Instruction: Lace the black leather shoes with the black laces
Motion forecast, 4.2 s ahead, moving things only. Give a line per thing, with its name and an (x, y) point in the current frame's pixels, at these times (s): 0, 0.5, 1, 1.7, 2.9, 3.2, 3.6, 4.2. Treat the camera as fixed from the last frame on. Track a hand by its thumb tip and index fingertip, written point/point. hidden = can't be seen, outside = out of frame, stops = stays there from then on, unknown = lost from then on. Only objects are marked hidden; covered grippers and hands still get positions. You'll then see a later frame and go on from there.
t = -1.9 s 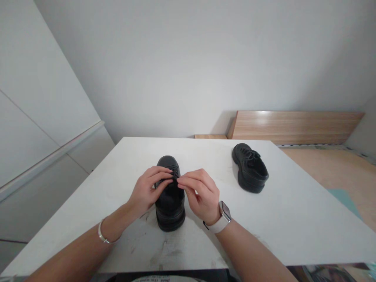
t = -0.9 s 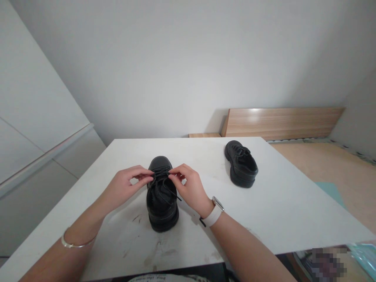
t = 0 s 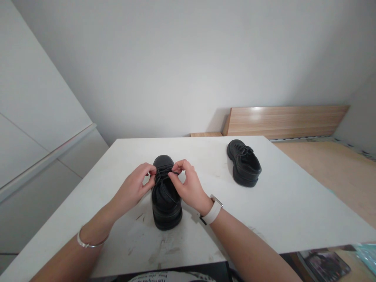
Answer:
left hand: (156, 176)/(156, 177) (159, 174)/(158, 174) (158, 175)/(158, 175) (158, 176)/(158, 181) (159, 176)/(160, 175) (159, 175)/(160, 177) (157, 174)/(155, 172) (147, 168)/(147, 170)
right hand: (171, 173)/(173, 171) (173, 171)/(174, 168) (174, 181)/(171, 171) (178, 183)/(172, 170) (180, 167)/(177, 168) (175, 171)/(175, 173) (177, 166)/(179, 167) (180, 163)/(181, 162)

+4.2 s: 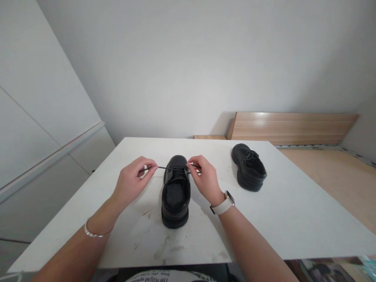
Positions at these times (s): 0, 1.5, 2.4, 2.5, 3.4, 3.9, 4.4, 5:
black shoelace: (175, 169) (180, 175) (181, 176) (182, 176) (181, 171) (182, 176) (183, 174) (182, 170)
left hand: (157, 167)/(156, 169) (171, 175)/(174, 174) (173, 170)/(173, 171) (173, 169)/(172, 171) (151, 164)/(149, 168) (176, 166)/(178, 166) (181, 160)/(179, 166) (155, 170)/(151, 176)
right hand: (188, 164)/(189, 164) (188, 170)/(184, 169) (190, 164)/(193, 164) (191, 164)/(196, 162) (213, 159)/(209, 158) (190, 165)/(188, 165) (190, 160)/(188, 166) (205, 176)/(206, 178)

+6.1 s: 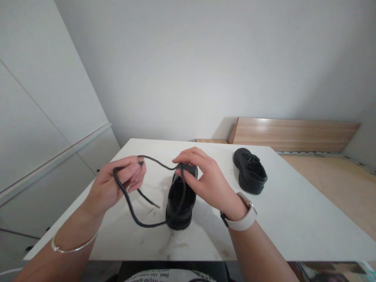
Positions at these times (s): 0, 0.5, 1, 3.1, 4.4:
black leather shoe: (182, 197) (182, 195) (181, 196) (183, 194) (157, 169)
black shoelace: (130, 192) (125, 193) (120, 183) stops
left hand: (141, 164)/(130, 184) (131, 196)/(130, 195) (145, 189)/(152, 189) unknown
right hand: (178, 171)/(173, 165) (194, 189)/(190, 177) (188, 181)/(185, 176) (187, 167)/(187, 169) (248, 177)/(254, 171)

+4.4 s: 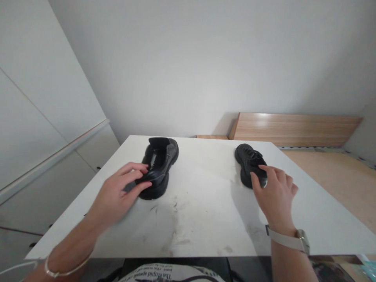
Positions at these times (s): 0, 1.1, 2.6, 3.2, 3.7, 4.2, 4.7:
black leather shoe: (159, 166) (137, 149) (135, 152) stops
black leather shoe: (251, 164) (230, 173) (183, 191) stops
black shoelace: (253, 154) (232, 160) (185, 172) (182, 171) (189, 173) (184, 172) (182, 171)
left hand: (149, 180)/(145, 184) (141, 155)/(142, 150) (176, 170)/(182, 170) (176, 172)/(183, 172) (182, 177)/(183, 179) (177, 169)/(176, 169) (174, 171)/(174, 171)
right hand: (252, 173)/(258, 167) (224, 178)/(231, 190) (191, 183)/(185, 169) (183, 178)/(181, 177) (203, 171)/(197, 171) (189, 175)/(191, 175) (189, 171)/(189, 172)

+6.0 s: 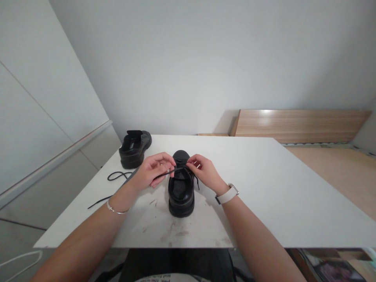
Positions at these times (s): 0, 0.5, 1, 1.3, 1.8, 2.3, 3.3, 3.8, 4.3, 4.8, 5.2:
black shoelace: (181, 167) (181, 167) (185, 163) (184, 162) (181, 166) (181, 166) (185, 159) (185, 156) (182, 168) (182, 163) (181, 159)
left hand: (171, 164)/(173, 166) (175, 163)/(175, 163) (173, 160)/(170, 159) (163, 154)/(161, 154) (174, 161)/(172, 162) (173, 162)/(172, 163) (171, 163)/(168, 167) (155, 143)/(153, 150) (160, 154)/(164, 177) (177, 161)/(180, 163) (178, 160)/(178, 158)
right hand: (187, 164)/(187, 164) (187, 161)/(188, 162) (201, 152)/(199, 149) (211, 147)/(206, 150) (188, 162)/(188, 161) (189, 163)/(189, 164) (219, 142)/(211, 147) (218, 144)/(212, 144) (195, 167)/(185, 165) (187, 159)/(185, 160) (182, 150)/(182, 153)

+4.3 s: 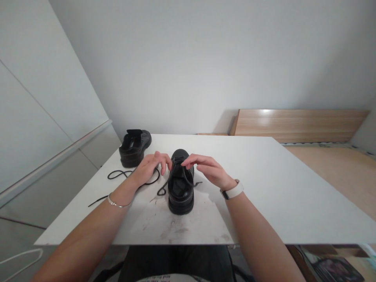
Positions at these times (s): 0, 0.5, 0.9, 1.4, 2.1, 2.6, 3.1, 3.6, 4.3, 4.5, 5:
black shoelace: (182, 165) (181, 162) (180, 157) (181, 130) (190, 147) (131, 155) (140, 178) (131, 185) stops
left hand: (160, 152)/(164, 175) (177, 159)/(180, 162) (178, 158)/(178, 156) (153, 131)/(155, 134) (157, 136)/(162, 141) (123, 125)/(124, 133) (141, 169)/(140, 167) (160, 176)/(160, 164) (179, 184)/(189, 170) (179, 180)/(187, 166) (181, 167)/(184, 165)
right hand: (195, 165)/(184, 164) (187, 158)/(185, 159) (182, 148)/(182, 152) (205, 143)/(207, 138) (226, 123)/(222, 130) (163, 168)/(163, 153) (184, 177)/(185, 162) (183, 165)/(183, 166) (181, 173)/(176, 175) (184, 177)/(180, 182) (177, 185)/(178, 191)

